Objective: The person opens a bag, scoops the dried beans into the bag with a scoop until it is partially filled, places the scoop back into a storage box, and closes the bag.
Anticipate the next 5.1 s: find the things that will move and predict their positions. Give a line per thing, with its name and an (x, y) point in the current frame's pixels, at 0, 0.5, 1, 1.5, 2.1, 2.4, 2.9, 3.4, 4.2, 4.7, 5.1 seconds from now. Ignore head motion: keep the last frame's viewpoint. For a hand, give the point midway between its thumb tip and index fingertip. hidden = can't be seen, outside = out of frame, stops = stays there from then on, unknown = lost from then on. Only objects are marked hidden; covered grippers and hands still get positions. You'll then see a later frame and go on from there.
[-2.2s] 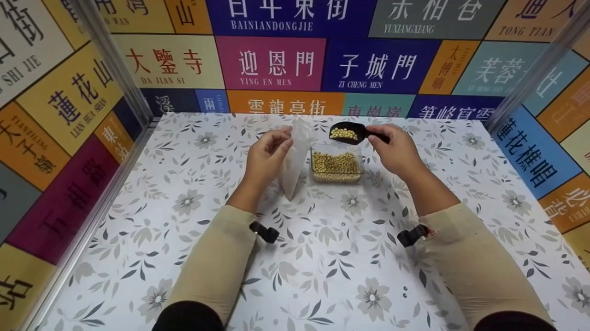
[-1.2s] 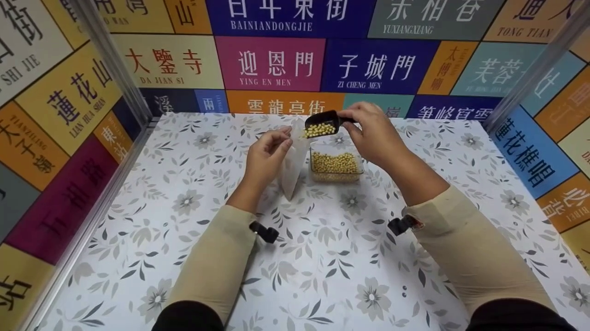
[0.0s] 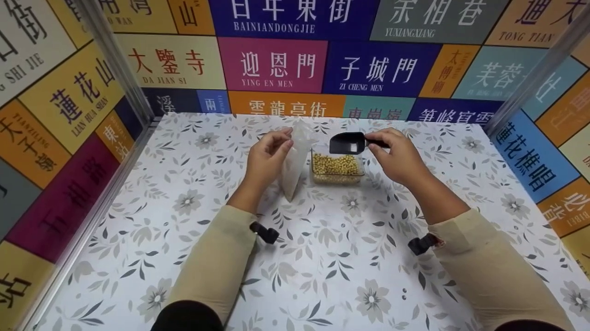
black plastic scoop: (349, 143) (353, 161) (350, 167) (346, 167) (342, 167) (340, 166) (336, 166) (336, 166) (341, 157) (347, 145) (337, 128)
right hand: (372, 137) (375, 154) (371, 160) (363, 160) (357, 161) (356, 161) (350, 161) (350, 159) (363, 152) (369, 141) (362, 124)

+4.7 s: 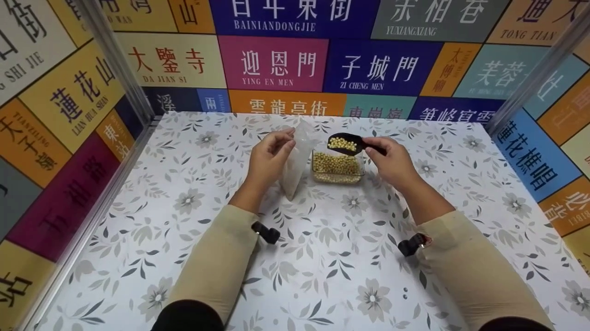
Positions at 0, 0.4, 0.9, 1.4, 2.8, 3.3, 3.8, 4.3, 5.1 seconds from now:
black plastic scoop: (348, 143) (338, 127) (324, 128) (324, 126) (349, 155) (344, 159) (338, 160) (335, 161) (335, 155)
right hand: (370, 139) (363, 123) (346, 122) (348, 120) (369, 149) (360, 152) (354, 154) (349, 155) (356, 149)

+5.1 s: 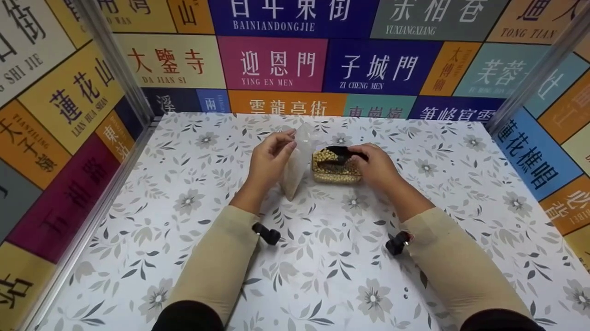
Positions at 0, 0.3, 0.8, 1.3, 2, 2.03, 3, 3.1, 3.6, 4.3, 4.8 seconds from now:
black plastic scoop: (335, 155) (338, 154) (344, 144) (342, 130) (326, 127) (326, 127) (346, 133) (349, 138) (353, 162) (349, 166) (346, 166)
right hand: (356, 148) (359, 147) (365, 140) (365, 127) (349, 120) (349, 120) (368, 127) (372, 133) (374, 153) (365, 158) (361, 158)

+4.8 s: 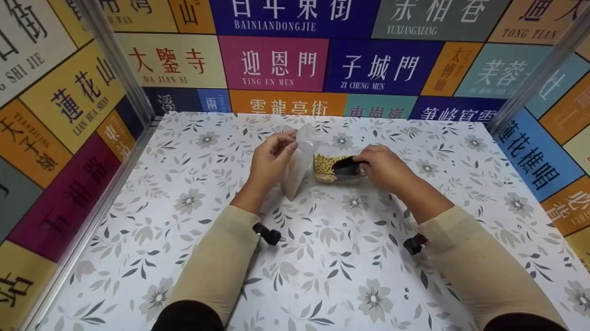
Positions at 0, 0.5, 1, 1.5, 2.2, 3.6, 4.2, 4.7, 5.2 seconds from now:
black plastic scoop: (347, 166) (339, 167) (336, 166) (335, 161) (350, 148) (325, 130) (333, 132) (351, 139) (352, 152)
right hand: (362, 158) (354, 161) (352, 161) (358, 154) (373, 142) (347, 123) (355, 126) (373, 132) (372, 145)

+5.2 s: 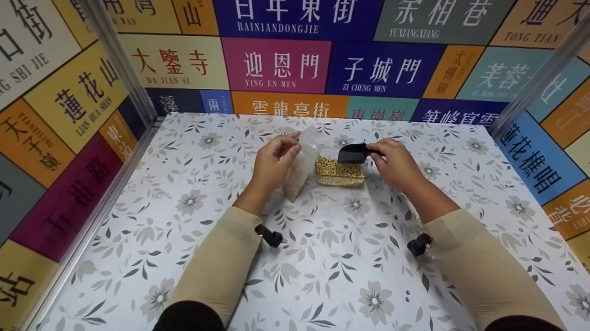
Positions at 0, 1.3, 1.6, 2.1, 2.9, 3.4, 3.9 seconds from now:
black plastic scoop: (354, 154) (347, 163) (344, 163) (337, 163) (335, 160) (343, 153) (347, 144)
right hand: (374, 147) (364, 153) (360, 154) (353, 156) (356, 152) (364, 148) (369, 140)

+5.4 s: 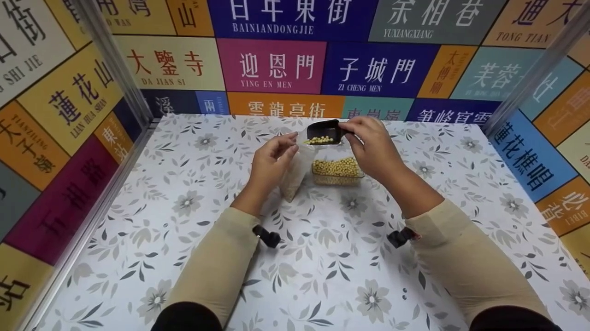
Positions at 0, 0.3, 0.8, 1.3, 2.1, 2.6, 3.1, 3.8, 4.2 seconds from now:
black plastic scoop: (324, 132) (326, 133) (347, 136) (353, 163) (350, 169) (347, 168) (341, 168) (332, 169) (331, 166)
right hand: (347, 126) (349, 127) (370, 131) (375, 154) (366, 159) (363, 159) (355, 160) stops

